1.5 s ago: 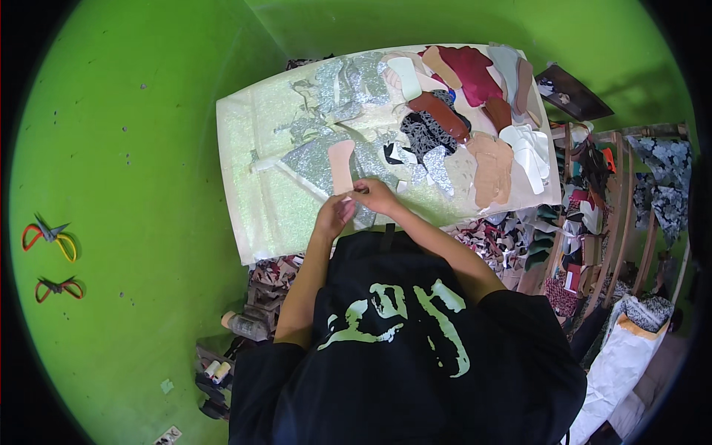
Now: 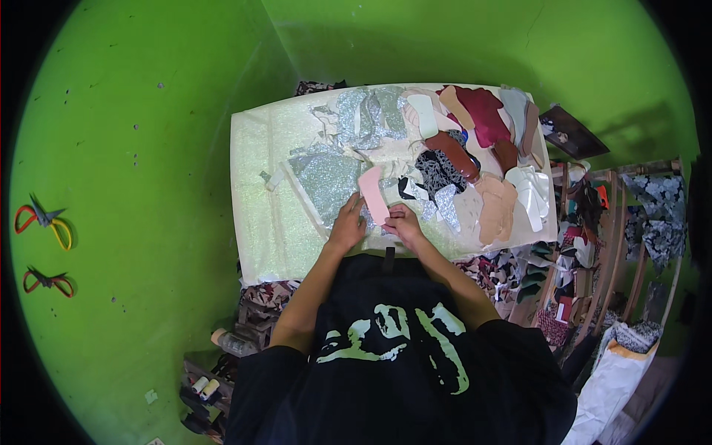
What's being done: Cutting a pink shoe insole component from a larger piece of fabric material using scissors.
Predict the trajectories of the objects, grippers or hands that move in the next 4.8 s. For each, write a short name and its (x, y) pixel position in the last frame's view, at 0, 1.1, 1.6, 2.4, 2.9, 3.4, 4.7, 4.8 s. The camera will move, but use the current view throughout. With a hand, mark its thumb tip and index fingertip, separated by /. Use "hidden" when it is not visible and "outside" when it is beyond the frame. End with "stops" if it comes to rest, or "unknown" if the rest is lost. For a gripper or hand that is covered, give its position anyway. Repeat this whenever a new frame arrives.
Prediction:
pink insole-shaped template: (374, 195) (362, 203) (360, 200) (359, 200) (334, 217) (325, 229) stops
left hand: (362, 219)/(363, 201) (363, 232)/(352, 205) (362, 227)/(351, 185) (354, 231)/(344, 196) (334, 247)/(314, 226) (341, 254)/(323, 225) (96, 253)/(73, 246) (80, 248)/(59, 241)
right hand: (386, 219)/(389, 212) (373, 221)/(377, 218) (375, 221)/(374, 210) (373, 222)/(367, 208) (355, 243)/(346, 232) (352, 249)/(338, 240) (112, 242)/(102, 232) (100, 237)/(94, 225)

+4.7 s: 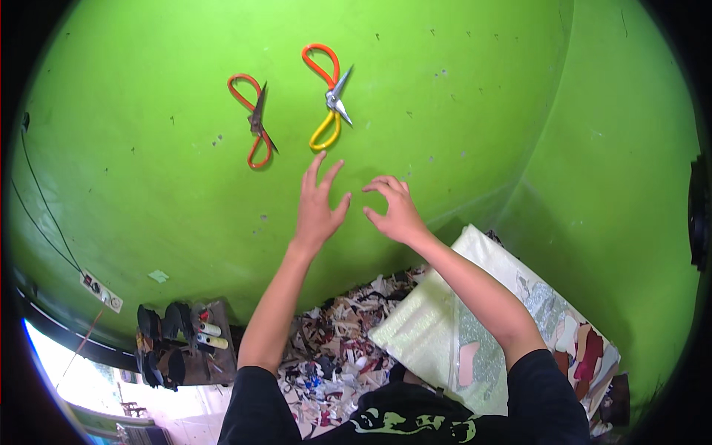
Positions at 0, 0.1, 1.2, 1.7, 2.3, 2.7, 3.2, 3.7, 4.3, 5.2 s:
silver glitter fabric sheet: (481, 350) (481, 350) (481, 350) (481, 350) (481, 350) (481, 350) (479, 336) (485, 337) stops
orange and yellow handled scissors: (333, 100) (333, 100) (330, 80) (404, 122) (476, 332) (494, 375) (485, 389) (484, 395) (477, 401) (472, 394)
left hand: (348, 198)/(341, 165) (341, 174)/(333, 140) (331, 75)/(322, 67) (368, 134)/(374, 123) (474, 330)/(476, 327) (493, 372)/(494, 372) (460, 373)/(443, 351) (458, 372)/(449, 346) (466, 371)/(458, 369) (459, 372)/(457, 351)
right hand: (368, 212)/(369, 194) (359, 192)/(361, 178) (335, 119)/(334, 113) (413, 161)/(408, 152) (487, 353)/(479, 346) (495, 389)/(488, 380) (483, 390)/(478, 390) (483, 397)/(478, 410) (475, 403)/(471, 416) (476, 394)/(466, 408)

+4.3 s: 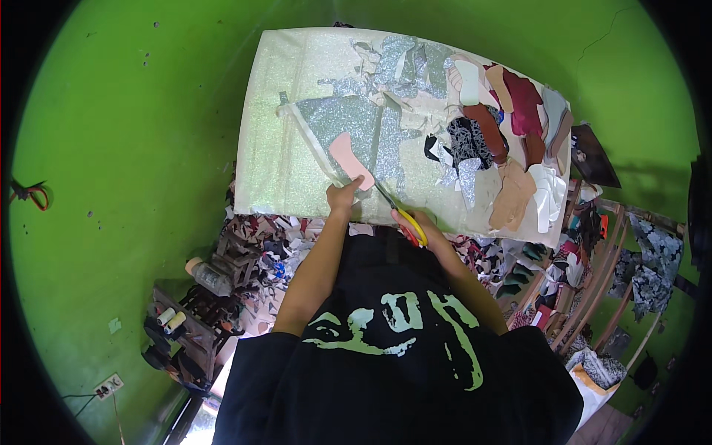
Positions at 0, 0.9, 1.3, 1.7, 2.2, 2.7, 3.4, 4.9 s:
orange and yellow handled scissors: (395, 208) (381, 204) (376, 201) (376, 201) (377, 200) (377, 199) (376, 198) (375, 184)
left hand: (362, 179)/(355, 181) (354, 185)/(336, 163) (361, 187)/(336, 160) (359, 186)/(337, 155) (362, 183)/(324, 150) (360, 184)/(332, 153) (359, 183)/(331, 153) (366, 185)/(343, 159)
right hand: (392, 213)/(401, 228) (381, 203)/(386, 223) (375, 195)/(376, 222) (377, 189)/(372, 219) (380, 190)/(372, 218) (378, 189)/(373, 217) (376, 183)/(373, 215) (379, 157)/(364, 185)

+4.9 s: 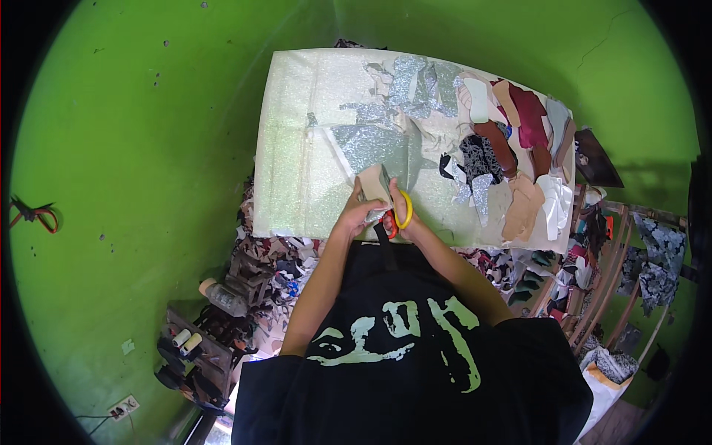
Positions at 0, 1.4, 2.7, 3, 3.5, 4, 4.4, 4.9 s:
pink insole-shaped template: (376, 188) (360, 179) (346, 165) (349, 165) (350, 168) (354, 172) (353, 173) (355, 181)
silver glitter fabric sheet: (375, 151) (376, 146) (374, 135) (379, 133) (388, 133) (395, 140) (397, 142) (370, 193)
orange and yellow handled scissors: (393, 204) (405, 186) (398, 168) (399, 163) (401, 171) (405, 176) (400, 171) (401, 168)
left hand: (384, 205)/(358, 180) (363, 185)/(336, 166) (356, 158)/(353, 145) (361, 163)/(356, 148) (364, 170)/(364, 151) (367, 180)/(373, 159) (365, 183)/(373, 163) (365, 190)/(374, 173)
right hand: (395, 177)/(382, 205) (406, 183)/(412, 208) (401, 160)/(401, 187) (400, 157)/(402, 184) (405, 167)/(402, 188) (404, 178)/(407, 189) (397, 178)/(399, 185) (398, 168)/(402, 183)

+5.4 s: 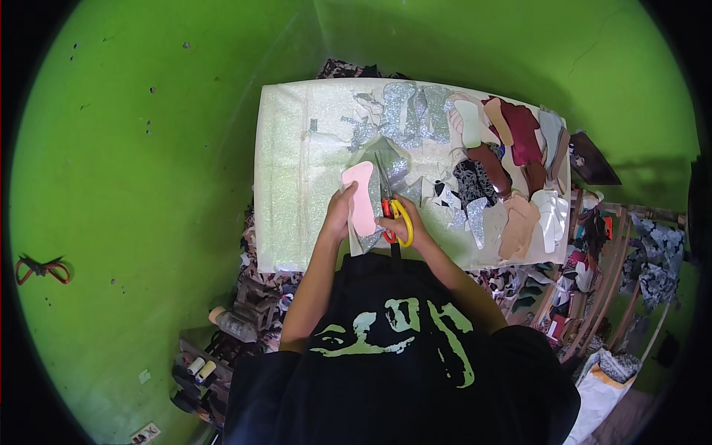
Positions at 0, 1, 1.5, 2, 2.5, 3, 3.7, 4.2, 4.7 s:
pink insole-shaped template: (360, 198) (373, 193) (376, 197) (383, 192) (369, 178) (337, 168) (330, 175) (342, 170) (346, 172)
silver glitter fabric sheet: (372, 211) (386, 192) (369, 209) (373, 203) (358, 190) (328, 187) (321, 197) (328, 193) (331, 193)
orange and yellow handled scissors: (389, 200) (408, 205) (407, 208) (419, 206) (425, 203) (420, 239) (416, 243) (418, 249) (416, 249)
left hand: (356, 183)/(363, 184) (347, 174)/(365, 173) (363, 183)/(368, 180) (389, 202)/(385, 189) (394, 208)/(387, 188) (378, 190)/(358, 166) (375, 192)/(352, 172) (383, 199)/(364, 175) (386, 203)/(364, 171)
right hand: (375, 222)/(383, 207) (390, 228)/(392, 206) (389, 232)/(397, 201) (398, 228)/(404, 202) (396, 226)/(408, 204) (398, 281)/(407, 235) (402, 268)/(410, 247) (406, 271)/(412, 250) (416, 272)/(414, 253)

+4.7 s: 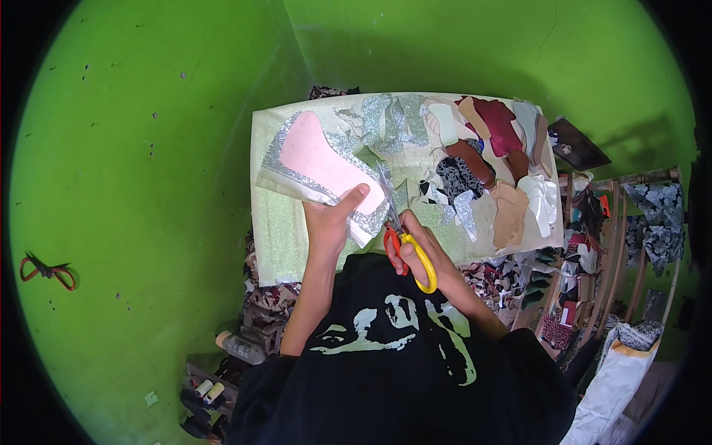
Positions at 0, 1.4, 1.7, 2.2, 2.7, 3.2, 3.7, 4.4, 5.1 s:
pink insole-shaped template: (326, 166) (345, 162) (347, 162) (342, 160) (341, 161) (357, 166) (376, 172) (385, 179) (392, 190)
silver glitter fabric sheet: (315, 186) (332, 177) (334, 177) (329, 176) (328, 177) (341, 177) (358, 181) (366, 188) (373, 198)
orange and yellow handled scissors: (397, 228) (400, 229) (401, 228) (398, 228) (399, 229) (410, 233) (416, 228) (419, 224) (424, 221)
left hand: (364, 188)/(342, 165) (374, 191)/(362, 174) (375, 192)/(362, 174) (372, 190)/(356, 171) (371, 190)/(356, 172) (382, 198)/(372, 177) (395, 204)/(387, 183) (402, 212)/(396, 190) (411, 226)/(406, 203)
right hand: (398, 245)/(398, 236) (395, 246)/(403, 240) (412, 250)/(401, 231) (408, 253)/(399, 234) (408, 253)/(401, 238) (400, 253)/(413, 234) (405, 251)/(416, 227) (414, 243)/(419, 223) (429, 235)/(415, 220)

